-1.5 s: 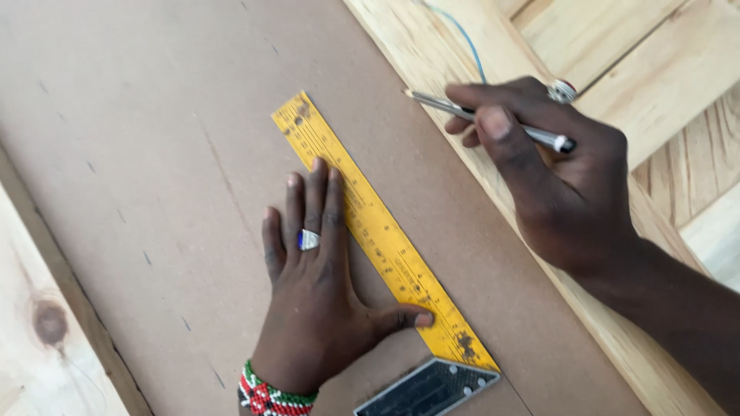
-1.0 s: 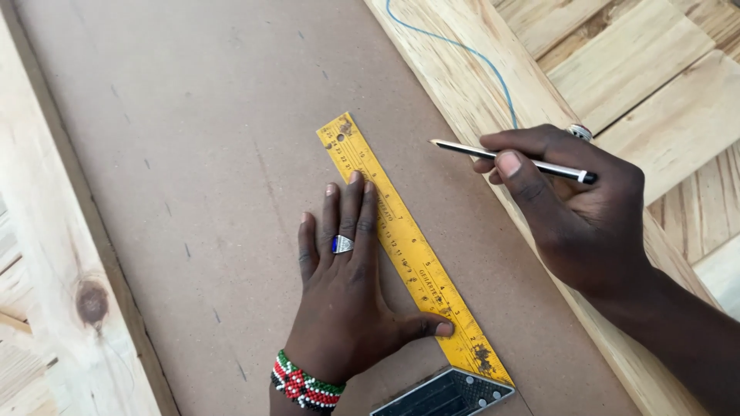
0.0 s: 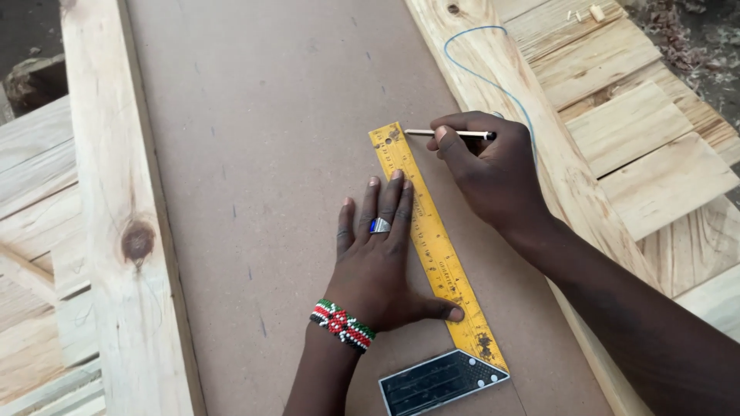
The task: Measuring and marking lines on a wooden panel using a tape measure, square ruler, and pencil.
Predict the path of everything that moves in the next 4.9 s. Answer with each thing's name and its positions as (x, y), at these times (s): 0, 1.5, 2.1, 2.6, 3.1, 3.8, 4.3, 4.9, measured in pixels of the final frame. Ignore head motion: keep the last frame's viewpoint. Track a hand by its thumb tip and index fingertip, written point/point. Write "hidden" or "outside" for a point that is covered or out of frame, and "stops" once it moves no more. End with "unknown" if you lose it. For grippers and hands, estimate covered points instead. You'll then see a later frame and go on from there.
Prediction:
yellow try square with black handle: (437, 254) (435, 250) (436, 250) (432, 271) outside (436, 252) (433, 230) (425, 237)
black and white striped pencil: (450, 133) (565, 348) (512, 202) (540, 132) (648, 312) (636, 314) (648, 308) (517, 121)
left hand: (465, 319)/(406, 182) (462, 317)/(407, 179) (463, 317)/(406, 180) (452, 339)/(402, 203) outside/(445, 349) (454, 313)/(403, 183) (462, 292)/(404, 166) (454, 300)/(396, 171)
right hand: (442, 131)/(432, 129) (540, 341)/(521, 355) (473, 207)/(493, 240) (527, 146)/(514, 120) (633, 322)/(612, 285) (608, 328)/(598, 293) (629, 318)/(623, 280) (519, 103)/(496, 115)

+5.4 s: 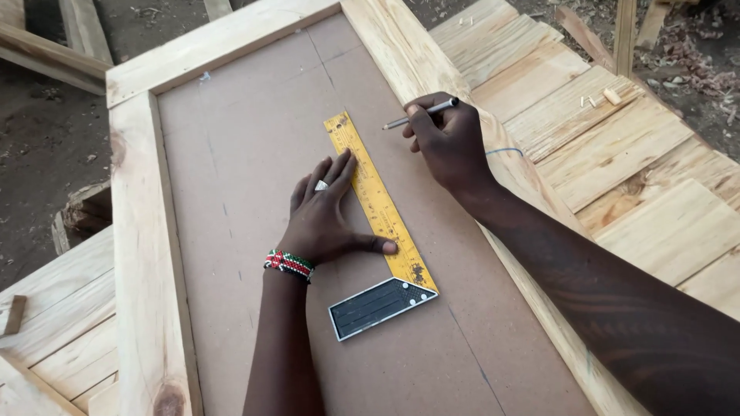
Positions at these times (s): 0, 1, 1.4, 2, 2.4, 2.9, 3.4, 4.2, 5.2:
black and white striped pencil: (421, 114) (416, 117) (416, 117) (418, 116) (410, 119) (396, 133) (398, 131) (406, 125) (400, 134)
right hand: (413, 109)/(405, 113) (407, 111)/(401, 120) (406, 112)/(401, 121) (408, 110)/(402, 119) (401, 115)/(394, 121) (386, 129)/(382, 138) (388, 126)/(383, 135) (396, 116)/(393, 130) (392, 127)/(388, 153)

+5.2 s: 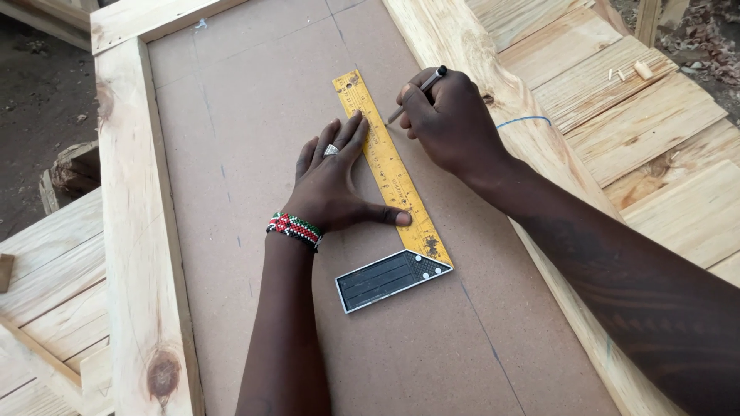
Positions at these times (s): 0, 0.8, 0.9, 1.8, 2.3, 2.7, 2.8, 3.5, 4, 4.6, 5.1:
black and white striped pencil: (416, 97) (424, 112) (428, 116) (420, 105) (414, 105) (413, 104) (413, 102) (412, 101) (414, 101) (419, 101) (410, 100)
right hand: (408, 89)/(401, 118) (421, 105)/(414, 131) (423, 107)/(417, 135) (410, 96)/(401, 113) (406, 94)/(400, 110) (404, 93)/(398, 110) (405, 91)/(399, 109) (403, 91)/(395, 105) (404, 90)/(400, 105) (407, 88)/(415, 124) (399, 90)/(395, 105)

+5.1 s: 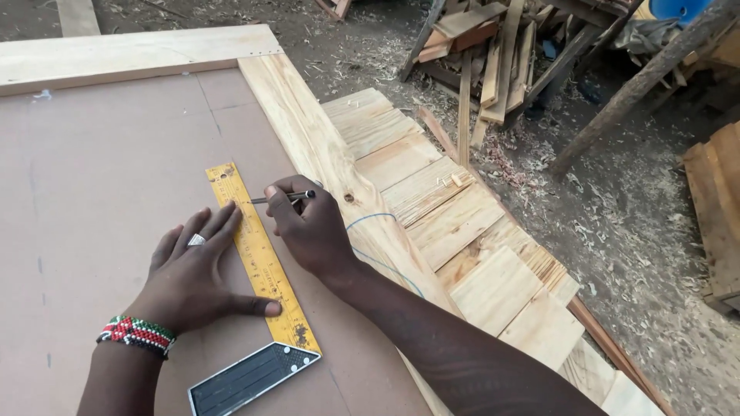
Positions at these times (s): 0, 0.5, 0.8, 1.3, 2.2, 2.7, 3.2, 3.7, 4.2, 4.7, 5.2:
yellow try square with black handle: (264, 265) (262, 269) (264, 267) (264, 263) (263, 262) (264, 261) (263, 262) (264, 263) (267, 261) (251, 249) (236, 184)
black and white striped pencil: (282, 198) (300, 183) (293, 188) (293, 207) (302, 214) (296, 210) (275, 181) (275, 182) (276, 182) (299, 169) (303, 167)
left hand: (280, 313)/(237, 208) (283, 316)/(235, 215) (286, 312)/(237, 213) (285, 309)/(236, 210) (286, 307)/(238, 209) (286, 309)/(237, 209) (284, 309)/(235, 209) (284, 310)/(237, 209) (287, 308)/(239, 207) (268, 295)/(226, 198) (244, 219)/(213, 142)
right hand: (272, 190)/(269, 201) (295, 175)/(288, 181) (287, 178)/(279, 188) (288, 200)/(282, 220) (294, 208)/(293, 226) (289, 204)/(287, 226) (266, 174)/(262, 183) (262, 174)/(256, 189) (266, 173)/(261, 186) (294, 157)/(285, 167) (299, 156)/(289, 167)

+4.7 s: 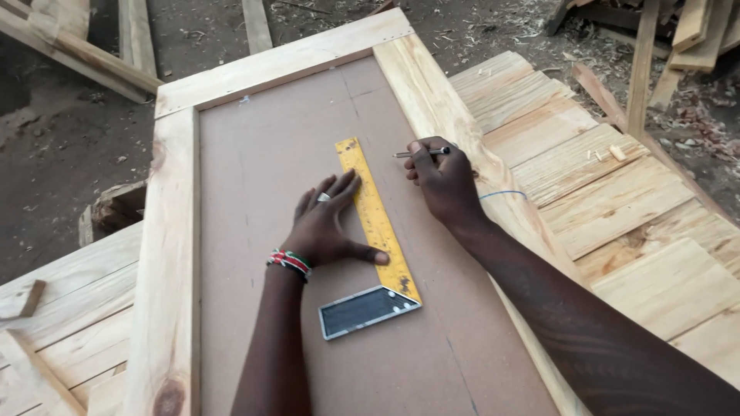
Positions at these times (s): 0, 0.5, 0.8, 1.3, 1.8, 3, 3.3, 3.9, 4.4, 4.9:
yellow try square with black handle: (377, 225) (366, 167) stops
black and white striped pencil: (421, 153) (425, 151) (424, 152) (432, 144) (411, 109) (366, 90) (357, 102) (370, 129) (366, 108) (357, 89)
left hand: (389, 267)/(358, 180) (372, 198)/(349, 131) (374, 196)/(349, 131) (375, 197)/(349, 131) (369, 196)/(347, 129) stops
right hand: (416, 141)/(408, 151) (421, 140)/(412, 150) (419, 143)/(412, 150) (426, 134)/(418, 141) (404, 103)/(398, 108) (358, 84)/(357, 93) (363, 93)/(365, 110) (360, 108)/(367, 127) (365, 93)/(360, 108) (352, 83)/(350, 97)

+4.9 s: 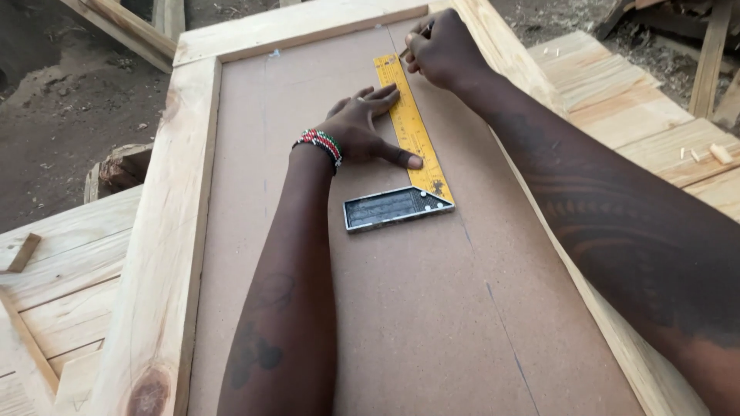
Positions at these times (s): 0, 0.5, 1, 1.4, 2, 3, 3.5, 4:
yellow try square with black handle: (413, 134) (413, 130) (404, 119) (409, 128) (453, 253) (461, 260) stops
black and white striped pencil: (414, 43) (436, 40) (455, 38) (479, 68) (529, 133) (585, 190) (557, 212) (535, 216)
left hand: (417, 166)/(397, 89) (417, 164)/(394, 86) (390, 126)/(401, 115) (419, 157)/(405, 131) (492, 344)/(449, 239) (491, 344)/(452, 231) stops

